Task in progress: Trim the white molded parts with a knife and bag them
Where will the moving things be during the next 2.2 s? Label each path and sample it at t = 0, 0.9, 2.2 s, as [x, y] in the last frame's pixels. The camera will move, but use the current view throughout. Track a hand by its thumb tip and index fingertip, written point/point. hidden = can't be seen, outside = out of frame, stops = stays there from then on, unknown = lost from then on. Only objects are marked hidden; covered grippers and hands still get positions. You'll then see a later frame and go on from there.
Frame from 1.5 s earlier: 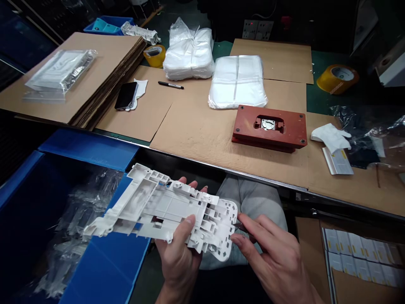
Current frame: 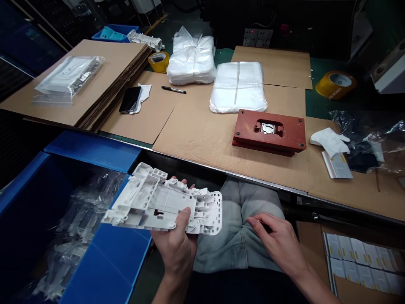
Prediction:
white molded plastic part: [166, 205] [224, 267] [227, 268]
left hand: [191, 201]/[161, 184] [191, 217]/[247, 228] [200, 218]/[252, 246]
right hand: [249, 221]/[249, 228] [251, 229]/[241, 204] [253, 232]/[252, 212]

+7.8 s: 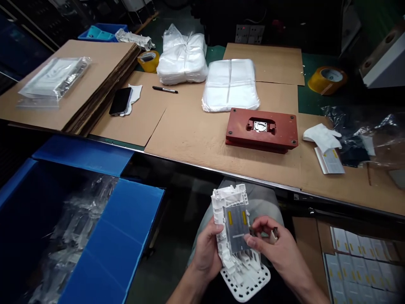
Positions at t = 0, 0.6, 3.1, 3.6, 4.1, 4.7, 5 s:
white molded plastic part: [237, 241] [232, 238] hidden hidden [243, 265] [245, 276] [245, 281]
beige-handled knife: [275, 238] [269, 240] hidden hidden hidden [273, 296] [280, 280]
metal plate with yellow strips: [238, 228] [237, 227] hidden hidden [243, 274] [245, 270] [245, 274]
right hand: [246, 238]/[250, 232] [242, 236]/[241, 227] unknown

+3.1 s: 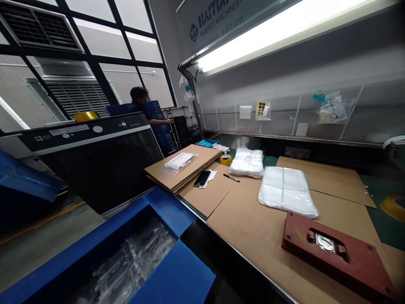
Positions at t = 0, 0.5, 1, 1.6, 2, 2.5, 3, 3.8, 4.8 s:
white molded plastic part: hidden hidden outside outside outside outside outside outside [251, 235]
metal plate with yellow strips: hidden hidden outside outside outside outside outside outside [251, 234]

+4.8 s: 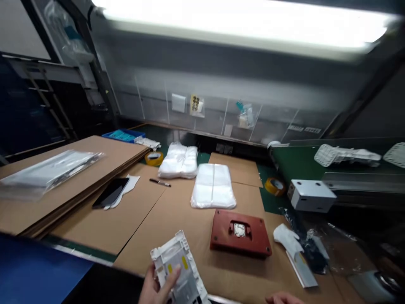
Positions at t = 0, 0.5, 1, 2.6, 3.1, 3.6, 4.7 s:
white molded plastic part: [179, 272] [182, 253] [184, 239] hidden hidden hidden [197, 244]
beige-handled knife: [335, 223] [329, 160] [298, 167] hidden hidden [235, 151] outside
metal plate with yellow strips: [179, 270] [183, 253] [185, 240] hidden hidden hidden [199, 239]
white molded plastic part: [347, 156] [343, 152] [293, 143] [188, 195] stops
black square fan-shaped gasket: hidden hidden hidden hidden [235, 114] [207, 153] outside

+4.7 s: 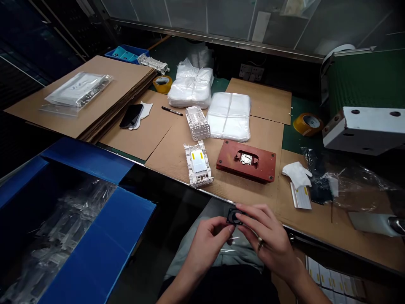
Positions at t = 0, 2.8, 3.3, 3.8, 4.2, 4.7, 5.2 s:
white molded plastic part: [198, 164] [198, 164] [198, 164] [198, 164] [198, 164] [199, 166] [190, 211]
beige-handled knife: [260, 245] hidden outside [295, 269] [236, 243] [238, 242] [239, 248]
black square fan-shaped gasket: [235, 217] hidden hidden [215, 230] [208, 249] [216, 226] [218, 234]

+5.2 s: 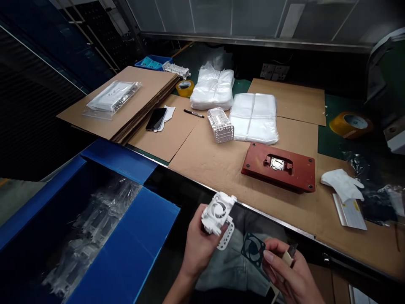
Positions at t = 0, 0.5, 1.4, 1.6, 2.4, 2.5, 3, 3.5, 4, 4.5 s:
white molded plastic part: [218, 218] [234, 247] [235, 243] [235, 242] [234, 243] [235, 243] [235, 242] [234, 243] [229, 237] [231, 236]
beige-handled knife: [283, 270] [275, 276] [270, 264] [271, 262] [270, 262] [270, 262] [271, 260] [270, 260] [272, 260] [284, 265]
black square fan-shaped gasket: [253, 248] [241, 253] [238, 244] [240, 243] [239, 244] [239, 244] [240, 244] [238, 244] [230, 235] [231, 233]
left hand: [228, 225]/[218, 213] [237, 254]/[235, 249] [239, 249]/[236, 244] [238, 248]/[236, 243] [238, 250]/[236, 243] [238, 249]/[236, 243] [236, 249]/[236, 243] [237, 249]/[236, 242] [230, 240]/[230, 233] [234, 242]/[231, 233]
right hand: [264, 251]/[262, 254] [253, 257]/[254, 266] [249, 245]/[251, 257] [251, 244]/[252, 255] [249, 244]/[251, 256] [250, 244]/[252, 256] [249, 243]/[252, 256] [249, 243]/[251, 256] [251, 240]/[249, 243] [259, 247]/[252, 234]

